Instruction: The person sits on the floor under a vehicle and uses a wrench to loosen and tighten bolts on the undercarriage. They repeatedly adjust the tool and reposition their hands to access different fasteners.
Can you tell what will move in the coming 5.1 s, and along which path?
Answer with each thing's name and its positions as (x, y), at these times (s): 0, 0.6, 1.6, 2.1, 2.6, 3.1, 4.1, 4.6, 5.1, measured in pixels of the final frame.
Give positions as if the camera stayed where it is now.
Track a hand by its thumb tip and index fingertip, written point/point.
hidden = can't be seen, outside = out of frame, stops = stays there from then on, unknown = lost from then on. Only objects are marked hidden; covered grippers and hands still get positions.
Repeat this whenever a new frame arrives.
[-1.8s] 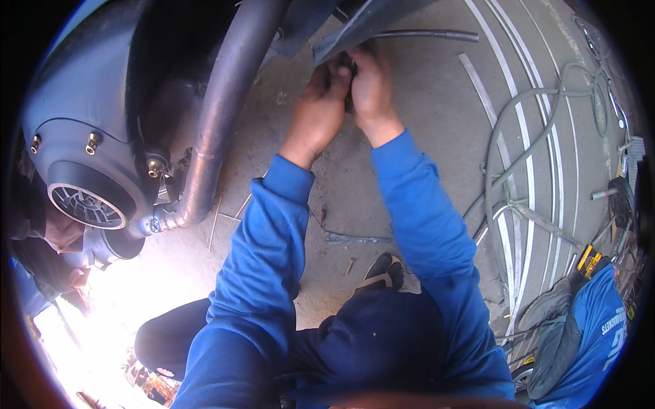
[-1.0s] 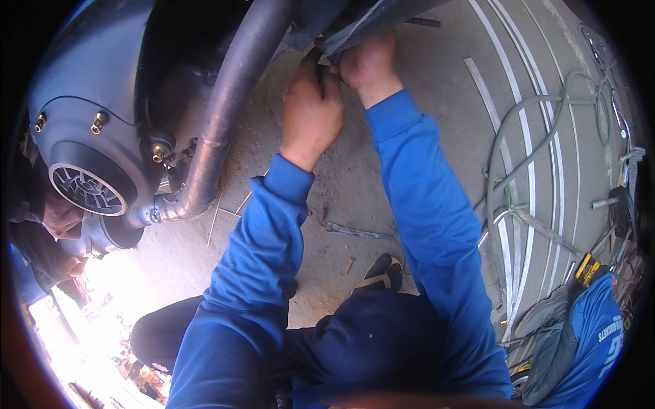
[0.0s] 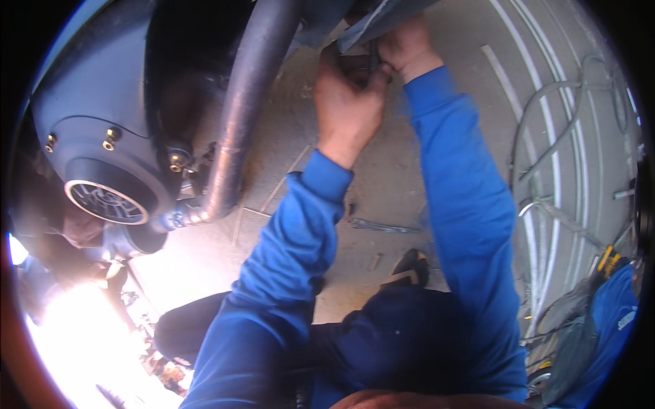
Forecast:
Y-shaped socket wrench: (372, 53) (386, 54) (376, 45) (413, 19) (364, 55) (375, 56) (379, 31) (417, 14) (378, 49)
left hand: (377, 69)/(357, 47) (397, 71)/(406, 81) (366, 22)/(366, 15) (356, 19)/(354, 10) (362, 17)/(363, 5) (361, 18)/(359, 3) (357, 18)/(352, 0) (369, 16)/(366, 8) (376, 21)/(373, 12)
right hand: outside outside (373, 6)/outside (450, 28)/(425, 21) (370, 53)/(365, 69) (468, 1)/outside (383, 61)/(370, 60) (387, 50)/(374, 47) (393, 22)/(393, 6)

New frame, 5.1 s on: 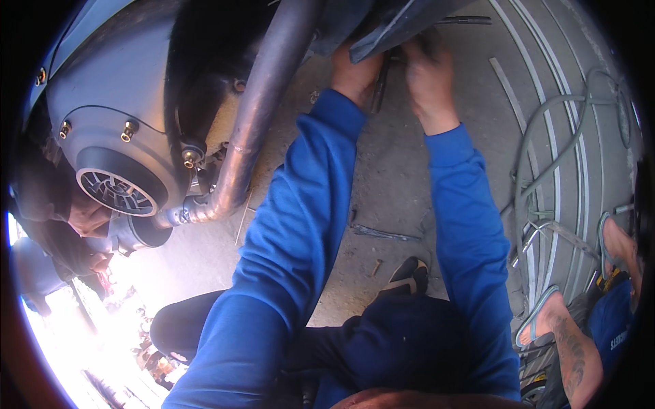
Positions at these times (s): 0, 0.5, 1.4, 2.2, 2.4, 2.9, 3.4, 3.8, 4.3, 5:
Y-shaped socket wrench: (387, 59) (384, 64) (390, 40) (388, 73) (413, 59) (379, 76) (460, 31) (432, 46) (393, 71) (427, 62)
left hand: (386, 31)/(384, 22) (383, 32)/(383, 23) (376, 43)/(378, 33) (368, 31)/(362, 20) (362, 29)/(357, 19) (371, 15)/(370, 6) (366, 15)/(365, 5) (369, 13)/(368, 4) (366, 14)/(365, 5) (372, 9)/(371, 0)
right hand: (403, 33)/(404, 17) (392, 22)/(392, 9) (399, 24)/(397, 16) (396, 31)/(392, 20) (395, 25)/(401, 12) (449, 22)/(431, 11) (397, 59)/(387, 48) (433, 53)/(422, 27) (400, 72)/(391, 43) (446, 105)/(425, 70)

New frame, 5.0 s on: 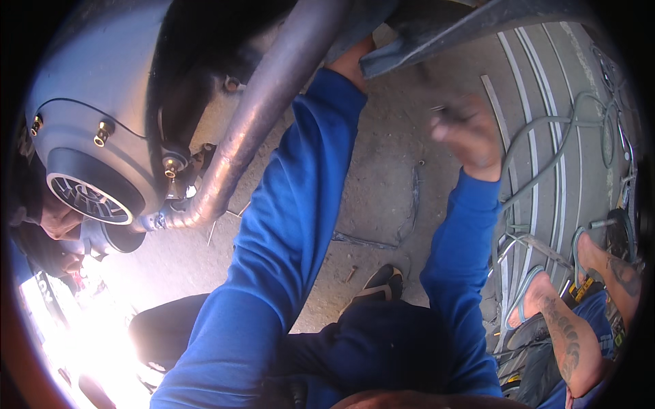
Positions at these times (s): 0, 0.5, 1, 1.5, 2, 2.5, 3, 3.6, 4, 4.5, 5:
Y-shaped socket wrench: (420, 74) (379, 74) (380, 33) (403, 64) (406, 114) (467, 176) (469, 174) (477, 209) (479, 211) (474, 200) (452, 191)
left hand: (372, 14)/(372, 5) (375, 10)/(374, 0) (371, 12)/(370, 2) (370, 18)/(371, 8) (342, 31)/(354, 22) (365, 49)/(368, 40) (373, 28)/(365, 12) (379, 21)/(368, 4) (379, 20)/(367, 4) (369, 123)/(353, 101) (349, 72)/(334, 53)
right hand: (438, 121)/(421, 83) (453, 39)/(444, 35) (394, 68)/(384, 71) (428, 40)/(409, 36) (446, 107)/(430, 108) (490, 145)/(474, 160) (478, 145)/(471, 154) (481, 184)/(474, 190) (483, 187)/(475, 190) (477, 176)/(467, 180) (450, 194)/(452, 179)

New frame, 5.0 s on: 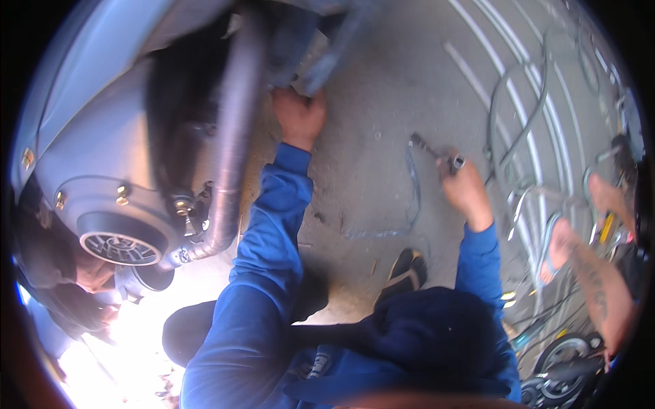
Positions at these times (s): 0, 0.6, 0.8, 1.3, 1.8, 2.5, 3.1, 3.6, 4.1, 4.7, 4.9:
Y-shaped socket wrench: (446, 164) (440, 147) (443, 148) (446, 153) (439, 150) (447, 159) (439, 164) (423, 185) stops
thin metal rod: (270, 210) (270, 210) (270, 210) (270, 210) (270, 210) (270, 210) (277, 208) (348, 180) (347, 136) (390, 141) (549, 166)
left hand: (316, 82)/(298, 69) (329, 84)/(323, 73) (332, 77)/(325, 67) (338, 73)/(331, 63) (353, 71)/(341, 62) (364, 114)/(349, 96) (287, 192)/(282, 187) (376, 175)/(378, 161) (377, 185)/(357, 162) (375, 184)/(365, 165) (379, 189)/(374, 174)
right hand: (445, 167)/(443, 152) (441, 153)/(440, 142) (440, 149)/(441, 140) (442, 152)/(441, 146) (441, 157)/(438, 146) (435, 157)/(439, 143) (412, 163)/(418, 136) (423, 179)/(415, 161) (399, 125)/(394, 104) (508, 272)/(514, 212) unknown

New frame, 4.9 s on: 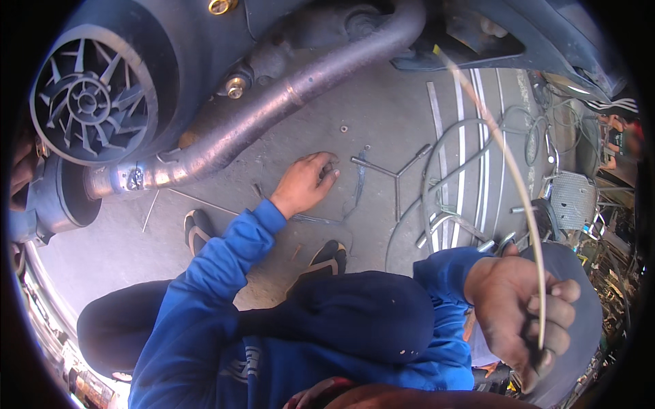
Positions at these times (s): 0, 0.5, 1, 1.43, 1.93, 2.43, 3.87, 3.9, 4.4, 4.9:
Y-shaped socket wrench: (396, 176) (396, 176) (396, 176) (396, 176) (396, 176) (396, 176) (407, 170) (411, 169) (377, 71) (336, 41)
thin metal rod: (517, 179) (438, 65) hidden hidden hidden hidden (363, 207) stops
left hand: (336, 174)/(333, 160) (344, 183)/(343, 174) (341, 168)/(338, 159) (344, 179)/(341, 172) (346, 182)/(342, 173) (325, 178)/(321, 170) (330, 139)/(329, 124) (332, 134)/(330, 122) (365, 84)/(363, 93) (346, 62)/(331, 65)
right hand: (531, 371)/(539, 344) (434, 18)/(439, 0) (416, 1)/outside outside outside (563, 165)/(555, 130) (398, 173)/(409, 172) (402, 170)/(412, 170) (389, 62)/(376, 68) (376, 27)/(366, 30)

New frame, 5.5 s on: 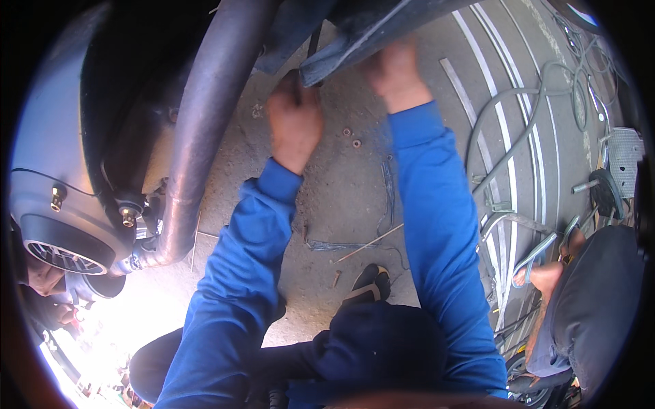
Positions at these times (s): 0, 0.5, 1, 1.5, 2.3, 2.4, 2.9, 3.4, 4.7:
Y-shaped socket wrench: (314, 43) (360, 57) (329, 27) (326, 30) (321, 36) (316, 41) (315, 34) (320, 28) (345, 78)
left hand: (309, 71)/(314, 80) (365, 50)/(375, 60) (346, 44)/(339, 42) (320, 27)/(314, 18) (286, 59)/(288, 57) (294, 85)/(293, 86) (307, 61)/(318, 61) (285, 59)/(291, 53) (343, 88)/(356, 93)
right hand: (376, 7)/(352, 7) (361, 4)/(351, 1) outside (444, 41)/(406, 45) (316, 76)/(317, 53) (317, 59)/(319, 38) (411, 33)/(407, 11) (310, 58)/(311, 44) (360, 28)/(364, 12)

